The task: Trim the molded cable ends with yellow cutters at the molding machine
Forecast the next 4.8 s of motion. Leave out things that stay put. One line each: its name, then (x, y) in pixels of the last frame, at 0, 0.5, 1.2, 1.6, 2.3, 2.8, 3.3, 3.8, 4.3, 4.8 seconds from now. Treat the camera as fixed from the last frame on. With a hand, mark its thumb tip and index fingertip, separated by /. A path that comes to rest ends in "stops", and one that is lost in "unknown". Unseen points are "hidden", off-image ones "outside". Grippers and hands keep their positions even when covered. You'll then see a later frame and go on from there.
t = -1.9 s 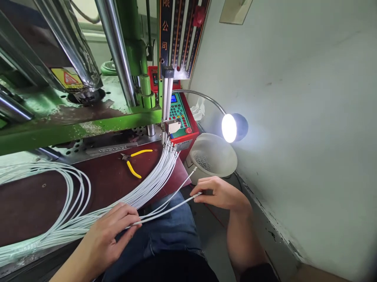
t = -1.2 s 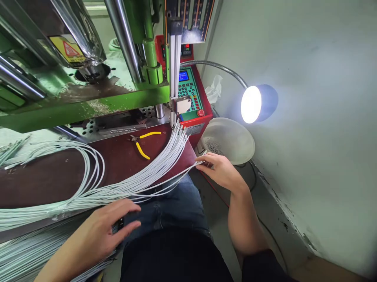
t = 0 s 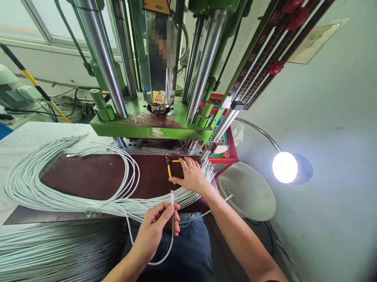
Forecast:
yellow-handled cutters: (171, 167) (185, 168) (194, 183) (194, 185) (191, 213) (191, 213) (190, 212) (192, 206) (191, 205) (190, 204)
white cable with molded end: (173, 215) (173, 215) (178, 210) (175, 211) (166, 198) (167, 197) (165, 197) (165, 202) stops
left hand: (178, 207)/(181, 212) (180, 206)/(176, 216) (186, 207)/(182, 222) (179, 209)/(183, 221) (169, 207)/(175, 219) (168, 207)/(177, 210) (169, 205)/(175, 205) (171, 199)/(173, 206) (175, 203)/(179, 209) (177, 201)/(177, 212)
right hand: (168, 181)/(178, 160) (186, 173)/(179, 171) (185, 192)/(184, 191) (181, 194)/(186, 186) (187, 222)/(187, 200) (186, 221)/(186, 200) (185, 218)/(181, 203) (190, 215)/(190, 192) (191, 210)/(189, 191) (188, 209)/(184, 194)

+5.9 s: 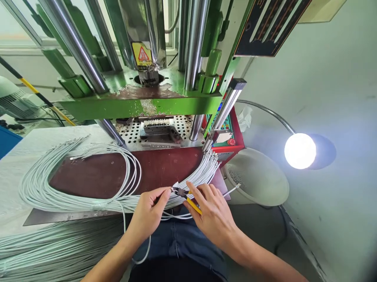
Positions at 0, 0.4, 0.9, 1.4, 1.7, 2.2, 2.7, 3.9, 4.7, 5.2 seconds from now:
yellow-handled cutters: (188, 198) (189, 201) (189, 200) (190, 198) (189, 197) (189, 197) (188, 194) (187, 193) (187, 197) (190, 191)
white cable with molded end: (165, 195) (165, 193) (166, 192) (166, 194) (165, 192) (166, 190) hidden (171, 188) stops
right hand: (186, 203)/(185, 185) (183, 205)/(181, 203) (183, 206)/(180, 205) (187, 201)/(186, 190) (187, 201)/(186, 185) (183, 202)/(183, 202) (188, 197)/(187, 177) (185, 196)/(193, 172) (179, 207)/(181, 213) (195, 192)/(191, 172)

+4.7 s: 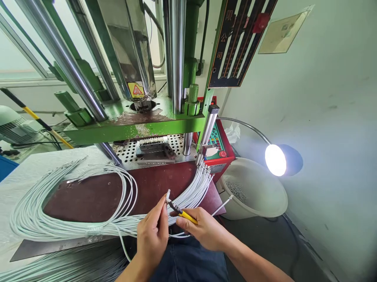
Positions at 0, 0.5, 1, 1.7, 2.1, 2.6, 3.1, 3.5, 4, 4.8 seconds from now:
yellow-handled cutters: (182, 213) (184, 206) (185, 206) (184, 209) (183, 206) (183, 209) (188, 206) (197, 198) (191, 203) (189, 206)
left hand: (164, 208)/(166, 195) (165, 206)/(169, 196) (166, 207)/(171, 199) (169, 202)/(173, 210) (170, 201)/(174, 206) (168, 201)/(173, 200) (169, 203)/(175, 202) (179, 205)/(182, 208) (176, 206)/(174, 212) (176, 203)/(177, 206)
right hand: (174, 223)/(177, 230) (189, 207)/(185, 187) (190, 207)/(185, 188) (176, 217)/(183, 226) (184, 207)/(182, 194) (177, 213)/(180, 213) (188, 205)/(184, 197) (186, 202)/(182, 195) (186, 206)/(184, 188) (186, 210)/(184, 202)

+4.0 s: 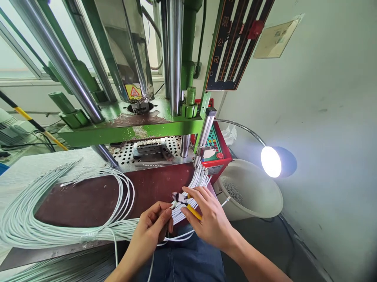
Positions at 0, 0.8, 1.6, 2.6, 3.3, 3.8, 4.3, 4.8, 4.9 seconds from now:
yellow-handled cutters: (188, 205) (187, 208) (181, 206) (180, 207) (201, 193) (192, 199) (189, 212) (185, 218) (188, 218)
white cable with molded end: (168, 211) (167, 206) (164, 205) (163, 204) (164, 206) (173, 222) (167, 217) (162, 215) (160, 216)
left hand: (174, 209)/(172, 215) (173, 206)/(175, 209) (170, 207)/(173, 205) (166, 206)/(172, 203) (170, 205)/(173, 204) (177, 211)/(178, 230) (179, 217)/(175, 224) (175, 218)/(174, 218) (173, 219)/(173, 218)
right hand: (183, 209)/(181, 191) (184, 212)/(182, 204) (184, 208)/(180, 190) (179, 210)/(180, 189) (192, 196)/(186, 191) (181, 204)/(176, 198) (179, 222)/(173, 215) (177, 225)/(172, 211) (180, 226)/(174, 211)

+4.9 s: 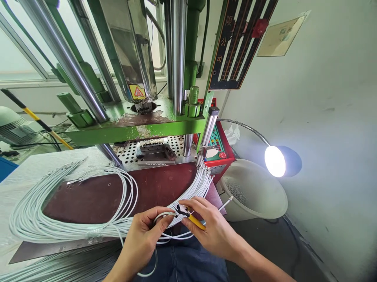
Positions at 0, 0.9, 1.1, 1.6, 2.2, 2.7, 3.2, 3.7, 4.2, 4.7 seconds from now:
yellow-handled cutters: (191, 216) (192, 217) (191, 217) (192, 220) (202, 202) (201, 207) (197, 208) (194, 203) (189, 212) (191, 213)
white cable with molded end: (164, 214) (166, 213) (165, 213) (164, 213) (168, 215) (175, 212) (178, 217) (171, 212) (163, 211) (166, 212)
left hand: (176, 217)/(176, 216) (177, 218)/(178, 218) (176, 218)/(178, 218) (176, 218)/(179, 219) (181, 219)/(183, 219) (183, 212)/(181, 233) (187, 218)/(180, 236) (183, 214)/(184, 214) (176, 211)/(175, 223) (176, 214)/(181, 216)
right hand: (183, 224)/(177, 209) (192, 218)/(183, 207) (192, 218)/(183, 211) (190, 223)/(184, 218) (190, 211)/(188, 215) (190, 213)/(186, 205) (186, 212)/(188, 216) (186, 210)/(183, 223) (189, 216)/(182, 204) (193, 214)/(183, 199)

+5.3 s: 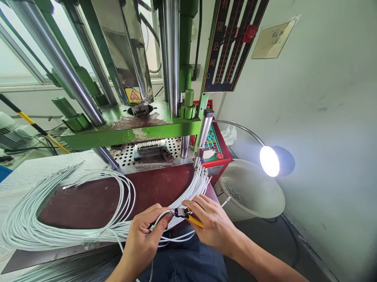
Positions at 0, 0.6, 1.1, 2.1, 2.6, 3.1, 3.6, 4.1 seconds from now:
yellow-handled cutters: (188, 215) (191, 203) (192, 198) (196, 197) (189, 205) (187, 206) (188, 212) (185, 207)
white cable with molded end: (163, 215) (166, 216) (174, 221) (174, 214) (168, 213) (167, 212) (166, 210) (167, 208)
left hand: (174, 217)/(175, 226) (177, 217)/(182, 213) (183, 214)/(187, 226) (181, 213)/(183, 210) (175, 206)/(179, 208) (177, 209)/(179, 211) (176, 207)/(176, 225) (176, 206)/(178, 221)
right hand: (189, 216)/(180, 209) (183, 210)/(182, 219) (181, 203)/(185, 212) (186, 201)/(185, 199) (193, 209)/(182, 191) (193, 208)/(181, 189) (185, 216)/(177, 199) (190, 210)/(182, 188)

